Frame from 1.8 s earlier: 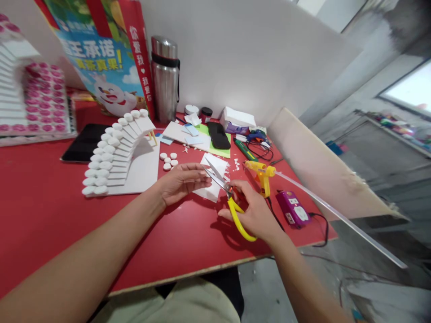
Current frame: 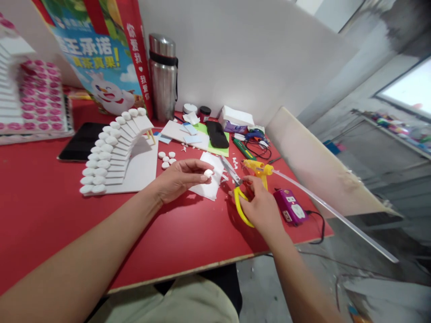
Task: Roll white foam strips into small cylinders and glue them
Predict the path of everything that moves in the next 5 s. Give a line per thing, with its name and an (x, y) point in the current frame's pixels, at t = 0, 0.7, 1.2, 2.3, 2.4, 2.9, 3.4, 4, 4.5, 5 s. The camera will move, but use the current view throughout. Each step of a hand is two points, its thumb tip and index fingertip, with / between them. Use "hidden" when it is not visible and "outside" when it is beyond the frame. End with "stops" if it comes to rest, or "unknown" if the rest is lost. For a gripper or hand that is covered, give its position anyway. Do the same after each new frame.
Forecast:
small white rolled cylinder: (208, 173) hidden hidden (200, 161) (201, 161) (184, 166) stops
left hand: (210, 179)/(211, 168) (208, 173)/(208, 169) (207, 174)/(207, 171) (207, 165)/(202, 159) (208, 165)/(203, 159) (184, 165)/(181, 163) (176, 173)/(179, 172) (173, 146)/(176, 147) (172, 143)/(176, 144) (200, 192)/(204, 193)
right hand: (233, 191)/(242, 180) (201, 166)/(207, 177) (200, 166)/(210, 176) (193, 174)/(197, 172) (196, 172)/(199, 176) (235, 155)/(231, 142) (226, 164)/(214, 160) (140, 257)/(157, 202) (151, 238)/(180, 194) (145, 274)/(158, 215)

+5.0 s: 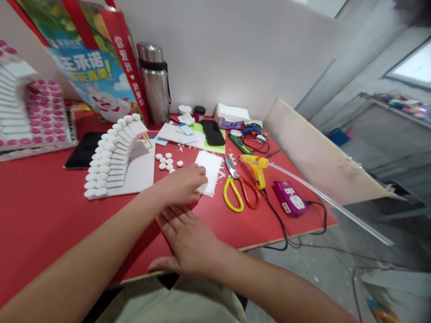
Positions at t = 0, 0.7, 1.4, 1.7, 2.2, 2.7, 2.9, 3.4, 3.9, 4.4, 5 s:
stack of white sheets: (207, 172) (223, 150) (211, 124) (205, 177) (204, 188) (204, 187) (205, 187) (203, 185) (197, 178) (199, 173) (197, 167)
left hand: (197, 189)/(201, 190) (215, 141)/(216, 142) (198, 119)/(199, 119) (201, 198)/(213, 193) (203, 206)/(209, 197) (203, 206)/(210, 196) (204, 206)/(210, 197) (202, 206)/(209, 195) (200, 201)/(204, 192) (204, 195)/(206, 181) (157, 146)/(170, 142)
right hand: (146, 267)/(157, 213) (170, 209)/(187, 179) (181, 186)/(194, 165) (224, 165)/(221, 153) (185, 158)/(169, 148) (188, 161)/(180, 153) (186, 158)/(184, 150) (194, 164)/(195, 154) (204, 172)/(205, 161) (218, 146)/(211, 155) (199, 183)/(198, 180)

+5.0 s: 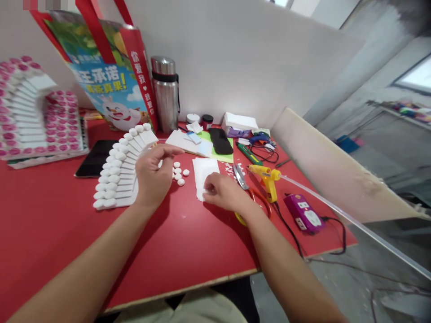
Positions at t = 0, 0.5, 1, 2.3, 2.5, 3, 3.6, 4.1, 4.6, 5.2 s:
single thin white sheet: hidden hidden hidden hidden hidden hidden (206, 182) (208, 183) (206, 187) (210, 193)
left hand: (166, 157)/(180, 153) (180, 170)/(190, 169) (187, 174)/(193, 172) (197, 176)/(192, 184) (185, 164)/(183, 172) (190, 172)/(193, 165) (190, 174)/(194, 167) (189, 172)/(192, 166) (196, 172)/(189, 156) (196, 169)/(196, 165)
right hand: (206, 194)/(205, 191) (208, 184)/(207, 187) (201, 205)/(200, 194) (195, 182)/(203, 187) (199, 194)/(200, 191) (203, 197)/(203, 196) (205, 193)/(203, 196) (208, 189)/(208, 192) (229, 169)/(228, 173) (204, 181)/(209, 181)

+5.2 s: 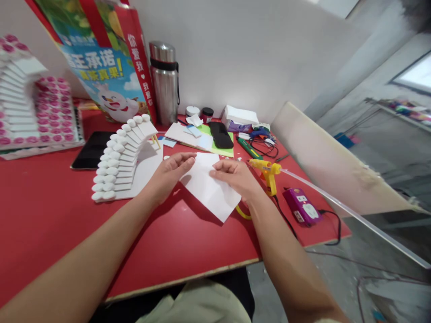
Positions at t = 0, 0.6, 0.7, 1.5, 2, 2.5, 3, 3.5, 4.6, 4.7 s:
single thin white sheet: (212, 186) (214, 183) (215, 183) (213, 185) (211, 179) (213, 180) (213, 180) (213, 185) (217, 195) (218, 197)
left hand: (198, 161)/(198, 158) (192, 162)/(193, 159) (190, 165)/(194, 162) (199, 171)/(199, 160) (196, 167)/(191, 166) (190, 166)/(197, 165) (192, 169)/(195, 163) (196, 172)/(198, 169) (197, 178)/(199, 175) (199, 181)/(200, 178)
right hand: (207, 174)/(211, 174) (214, 169)/(211, 160) (216, 168)/(212, 161) (207, 173)/(210, 163) (211, 169)/(212, 163) (218, 172)/(214, 168) (231, 152)/(225, 151) (207, 178)/(204, 175) (218, 159)/(206, 167) (207, 170)/(198, 171)

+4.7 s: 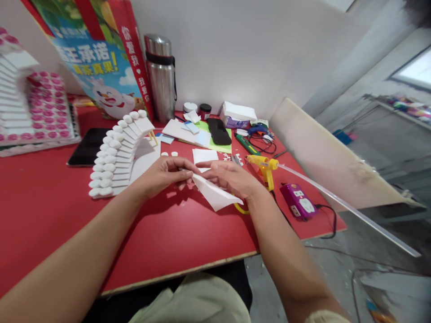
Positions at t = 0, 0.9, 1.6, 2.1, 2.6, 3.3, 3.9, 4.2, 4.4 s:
single thin white sheet: (215, 192) (215, 196) (221, 188) (219, 187) (201, 181) (204, 176) (200, 179) (213, 193) (209, 196)
left hand: (196, 176)/(198, 174) (199, 178)/(199, 177) (198, 177)/(198, 185) (196, 178)/(194, 182) (201, 178)/(194, 189) (195, 168)/(197, 187) (200, 169)/(194, 182) (195, 171)/(193, 180) (192, 172)/(191, 177)
right hand: (204, 165)/(195, 167) (195, 167)/(195, 177) (199, 177)/(205, 183) (204, 176)/(204, 180) (203, 181)/(205, 186) (202, 176)/(204, 184) (200, 174)/(203, 179) (198, 169)/(204, 174) (197, 168)/(201, 173)

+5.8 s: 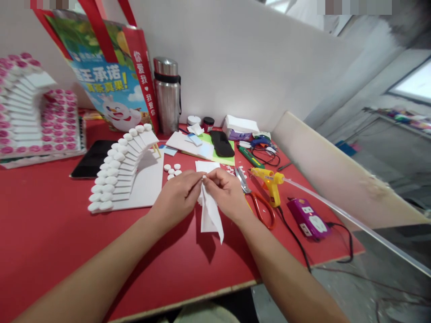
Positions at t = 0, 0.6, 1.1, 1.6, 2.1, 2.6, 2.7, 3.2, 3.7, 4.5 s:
single thin white sheet: (211, 211) (210, 201) (216, 197) (213, 197) (216, 196) (214, 201) (213, 201) (217, 201) (216, 202) (216, 198)
right hand: (203, 180)/(206, 185) (205, 168)/(200, 179) (202, 176)/(207, 181) (207, 173)/(207, 178) (201, 178)/(209, 182) (199, 176)/(203, 180) (200, 176)/(204, 179) (202, 177)/(205, 179) (200, 177)/(205, 181) (212, 166)/(206, 178)

